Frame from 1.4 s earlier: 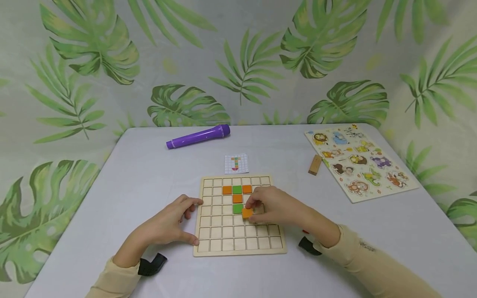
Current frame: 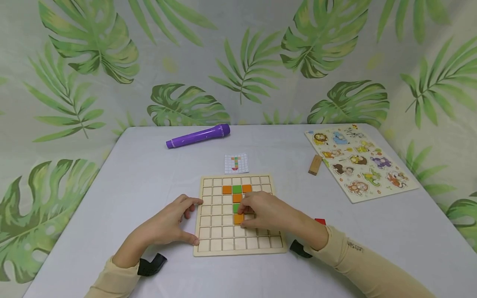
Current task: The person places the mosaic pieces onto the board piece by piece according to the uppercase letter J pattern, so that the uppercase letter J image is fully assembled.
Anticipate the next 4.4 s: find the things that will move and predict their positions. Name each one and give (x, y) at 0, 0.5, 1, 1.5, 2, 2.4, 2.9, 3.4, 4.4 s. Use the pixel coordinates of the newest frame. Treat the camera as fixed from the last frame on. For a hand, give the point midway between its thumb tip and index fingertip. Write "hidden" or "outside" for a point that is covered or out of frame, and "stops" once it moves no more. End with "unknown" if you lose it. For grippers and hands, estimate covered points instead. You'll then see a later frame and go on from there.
red quarter-circle tile: (320, 222) (320, 222) (320, 222) (320, 222) (321, 223) (321, 222) (323, 220) (316, 215) (256, 217)
right hand: (244, 220) (246, 218) (268, 212) (300, 213) (319, 225) (322, 223) (323, 221) (315, 216) (258, 219)

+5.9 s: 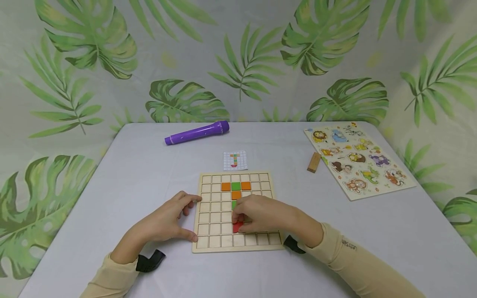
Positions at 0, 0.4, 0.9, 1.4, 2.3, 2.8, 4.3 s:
right hand: (242, 228) (245, 226) (281, 222) (306, 226) (310, 227) (303, 222) unknown

